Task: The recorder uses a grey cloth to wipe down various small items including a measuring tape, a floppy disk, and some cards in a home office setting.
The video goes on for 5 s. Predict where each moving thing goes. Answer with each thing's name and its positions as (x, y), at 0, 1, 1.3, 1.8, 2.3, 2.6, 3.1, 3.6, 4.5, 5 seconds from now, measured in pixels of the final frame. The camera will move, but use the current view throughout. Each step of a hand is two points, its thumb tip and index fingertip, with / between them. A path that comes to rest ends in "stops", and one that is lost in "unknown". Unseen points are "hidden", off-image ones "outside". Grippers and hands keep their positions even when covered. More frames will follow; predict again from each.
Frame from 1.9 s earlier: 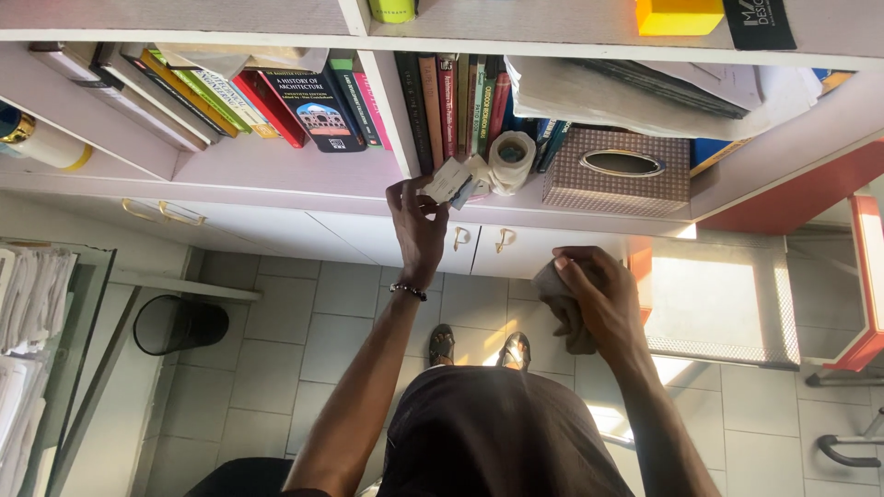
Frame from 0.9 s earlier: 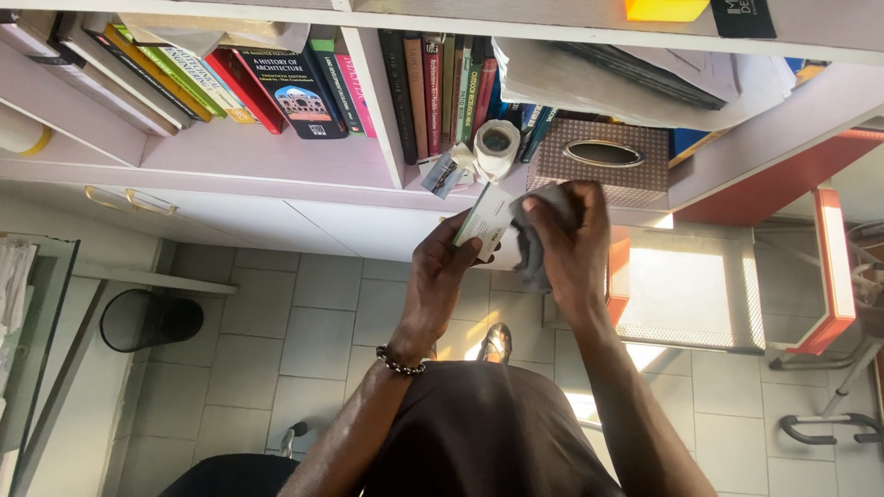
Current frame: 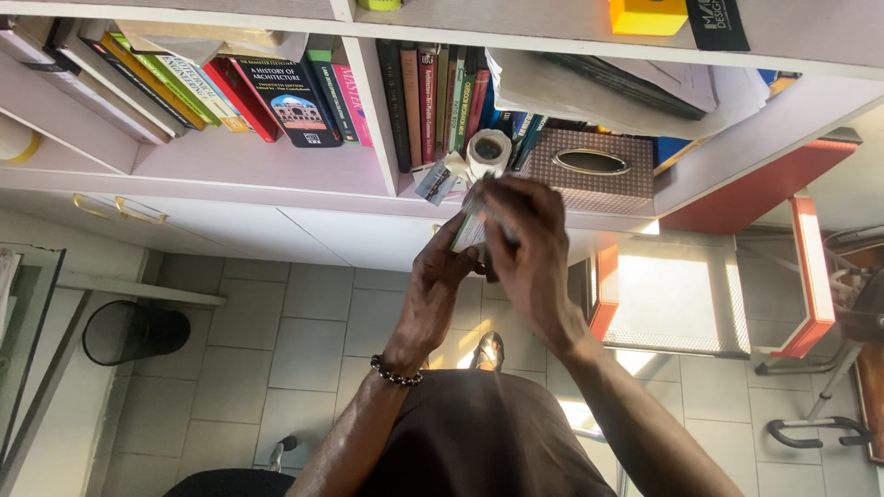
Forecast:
grey cloth: (489, 204) (502, 204) (489, 227) (482, 211) (469, 218) (479, 202) (477, 223) (510, 255) (470, 214) (458, 230)
green card with white back: (472, 225) (473, 225) (464, 222) (469, 210) (477, 190) (464, 205) (470, 174) (499, 185) (452, 200) (452, 210)
left hand: (477, 254)/(480, 210) (466, 249)/(471, 208) (463, 250)/(469, 212) (427, 221)/(470, 200) (388, 221)/(479, 201) (361, 224)/(465, 196) (370, 235)/(463, 195) (466, 239)/(477, 211) (439, 203)/(463, 170) (372, 211)/(458, 173)
right hand: (478, 223)/(478, 197) (489, 217)/(488, 190) (483, 243)/(476, 215) (476, 235)/(472, 204) (470, 232)/(462, 205) (471, 222)/(465, 194) (462, 233)/(469, 196) (533, 206)/(536, 213) (469, 236)/(461, 210) (452, 243)/(455, 222)

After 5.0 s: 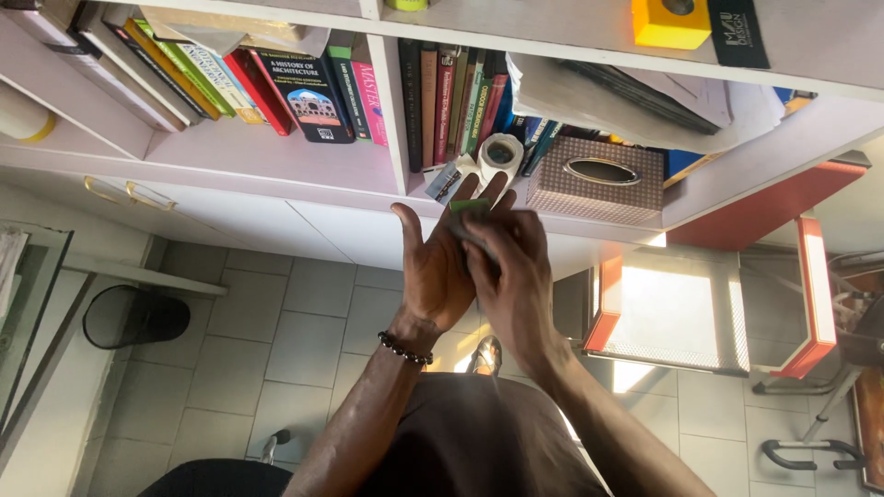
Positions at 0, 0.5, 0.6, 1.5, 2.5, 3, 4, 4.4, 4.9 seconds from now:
grey cloth: (472, 235) (466, 246) (476, 255) (474, 277) (488, 286) (528, 323) (704, 170) (696, 158) (688, 162)
green card with white back: (468, 214) (460, 224) (465, 229) (460, 235) (448, 228) (511, 224) (779, 45) (758, 43) (751, 43)
left hand: (389, 211)/(475, 177) (372, 212)/(470, 173) (381, 218)/(475, 178) (383, 216)/(470, 171) (422, 195)/(459, 157) (467, 175)/(520, 150) (496, 216)/(526, 218) (447, 262)/(459, 258) (459, 256)/(471, 255)
right hand: (465, 247)/(471, 227) (459, 258)/(465, 236) (467, 256)/(470, 237) (460, 272)/(468, 251) (472, 289)/(472, 268) (518, 271)/(513, 271) (758, 105)/(729, 108) (758, 89)/(725, 96) (741, 100)/(716, 111)

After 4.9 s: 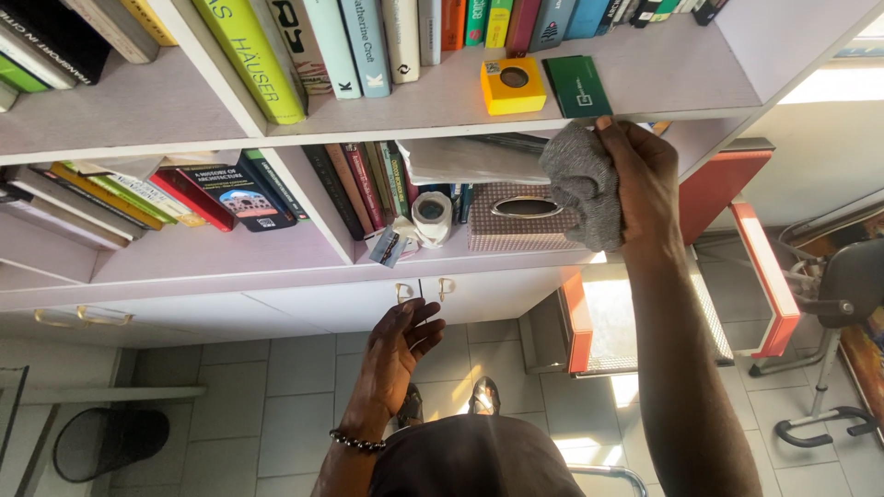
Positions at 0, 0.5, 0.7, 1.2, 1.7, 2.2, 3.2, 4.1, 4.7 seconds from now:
grey cloth: (583, 182) (502, 296) (480, 330) (483, 309) (452, 273) (405, 265) (405, 276) (400, 297) (426, 321)
grey-blue picture card with cream back: (388, 247) (392, 244) (392, 246) (387, 258) (412, 270) (403, 278) (382, 296) hidden hidden
left hand: (405, 308)/(422, 302) (390, 264)/(378, 266) (389, 254)/(385, 264) (378, 276)/(379, 276) (412, 289)/(403, 277) (386, 269)/(404, 254) (336, 302)/(408, 261) (341, 341)/(413, 281) (372, 383)/(428, 307)
right hand: (607, 123)/(593, 134) (511, 250)/(499, 249) (476, 282)/(465, 294) (484, 259)/(470, 281) (437, 262)/(445, 241) (413, 280)/(405, 249) (405, 289)/(393, 264) (411, 308)/(390, 280) (425, 320)/(417, 303)

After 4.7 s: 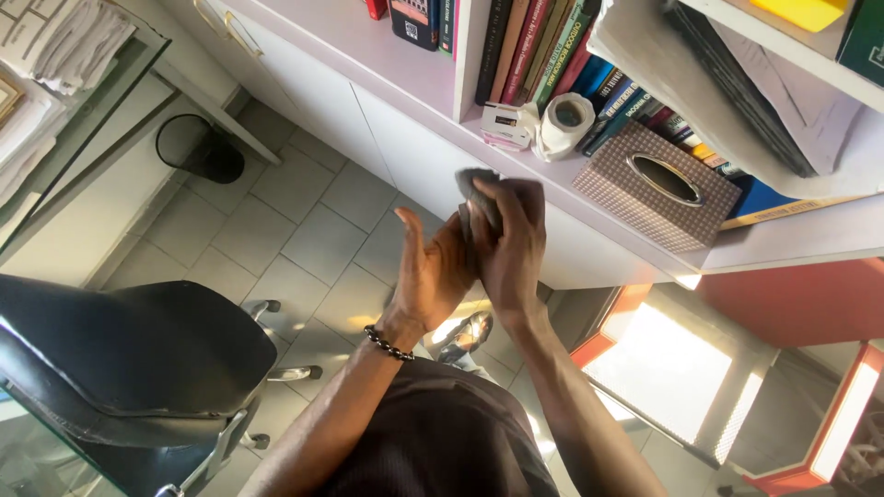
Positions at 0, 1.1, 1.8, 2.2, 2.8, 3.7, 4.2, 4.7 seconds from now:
grey cloth: (478, 204) (419, 249) (452, 244) (499, 250) (515, 288) (469, 235) (468, 222) (462, 240)
grey-blue picture card with cream back: hidden (414, 202) (443, 203) (502, 210) (508, 225) (473, 211) stops
left hand: (396, 212)/(488, 198) (315, 184)/(430, 173) (348, 191)/(463, 185) (412, 190)/(521, 192) (484, 196)/(486, 181) (408, 196)/(486, 173) (395, 202)/(494, 195) (382, 200)/(490, 179)
right hand: (478, 204)/(484, 179) (418, 260)/(417, 232) (429, 256)/(463, 227) (490, 244)/(512, 228) (538, 225)/(528, 234) (468, 247)/(470, 228) (463, 223)/(467, 205) (456, 243)/(454, 215)

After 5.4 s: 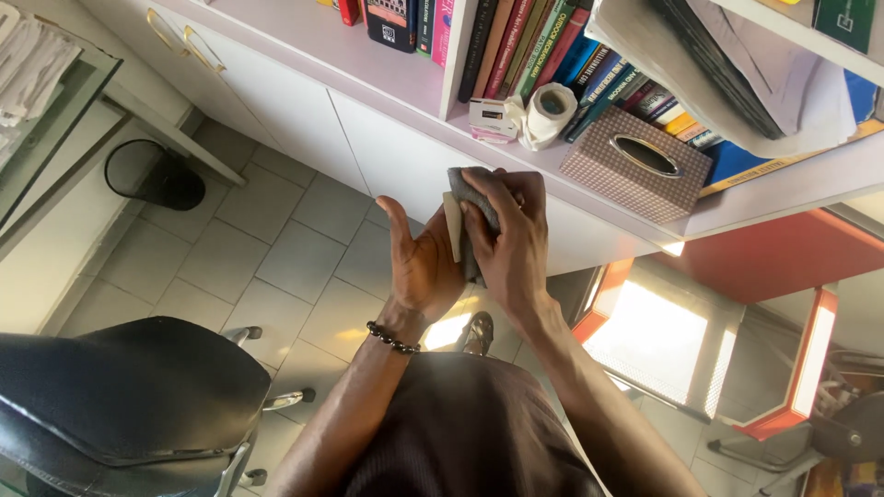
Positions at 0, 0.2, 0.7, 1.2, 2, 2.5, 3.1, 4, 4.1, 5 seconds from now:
grey cloth: (471, 210) (467, 247) (476, 227) (462, 230) (476, 222) (478, 246) (477, 232) (474, 201) (481, 206) (483, 281)
grey-blue picture card with cream back: (453, 225) (460, 203) (461, 226) (482, 211) (458, 230) (454, 206) (454, 249) (455, 243) (451, 239) (466, 236)
left hand: (376, 206)/(477, 188) (367, 196)/(475, 163) (389, 209)/(476, 178) (397, 207)/(485, 175) (386, 213)/(474, 200) (439, 203)/(457, 174) (438, 202)/(464, 180) (435, 215)/(477, 215) (427, 209)/(468, 187) (416, 203)/(477, 199)
right hand: (467, 207)/(468, 174) (461, 251)/(462, 220) (472, 231)/(474, 198) (462, 245)/(459, 213) (472, 209)/(477, 181) (460, 252)/(474, 218) (473, 233)/(500, 214) (469, 222)/(468, 198) (484, 216)/(483, 198) (477, 249)/(486, 247)

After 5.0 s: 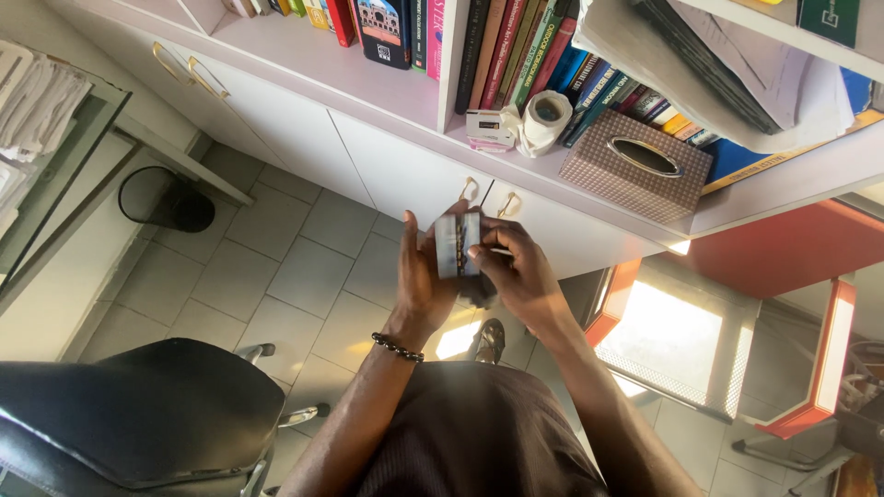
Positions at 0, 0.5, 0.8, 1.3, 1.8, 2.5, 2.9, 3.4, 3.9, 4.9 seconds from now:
grey cloth: (478, 287) (455, 287) (433, 298) (430, 310) (431, 313) (446, 306) (490, 244) (524, 263) (533, 273) (524, 225)
grey-blue picture card with cream back: (457, 244) (519, 203) (667, 158) (871, 9) (839, 7) (819, 20) stops
white card with dark stripe: (485, 124) (485, 124) (485, 124) (485, 124) (485, 124) (485, 124) (485, 124) (485, 124) (480, 135) (496, 193)
left hand: (406, 214)/(467, 206) (443, 232)/(468, 247) (427, 233)/(448, 255) (427, 244)/(445, 265) (429, 249)/(447, 266) (439, 244)/(460, 255) (458, 203)/(497, 216) (457, 142)/(455, 145) (461, 142)/(444, 146) (469, 212)/(465, 210)
right hand: (469, 256)/(480, 253) (530, 219)/(524, 221) (660, 193)/(683, 171) (878, 47)/outside (814, 56)/(853, 13) (803, 58)/(860, 30) (477, 251)/(484, 224) (524, 256)/(523, 241) (534, 260)/(531, 250) (528, 216)/(532, 192)

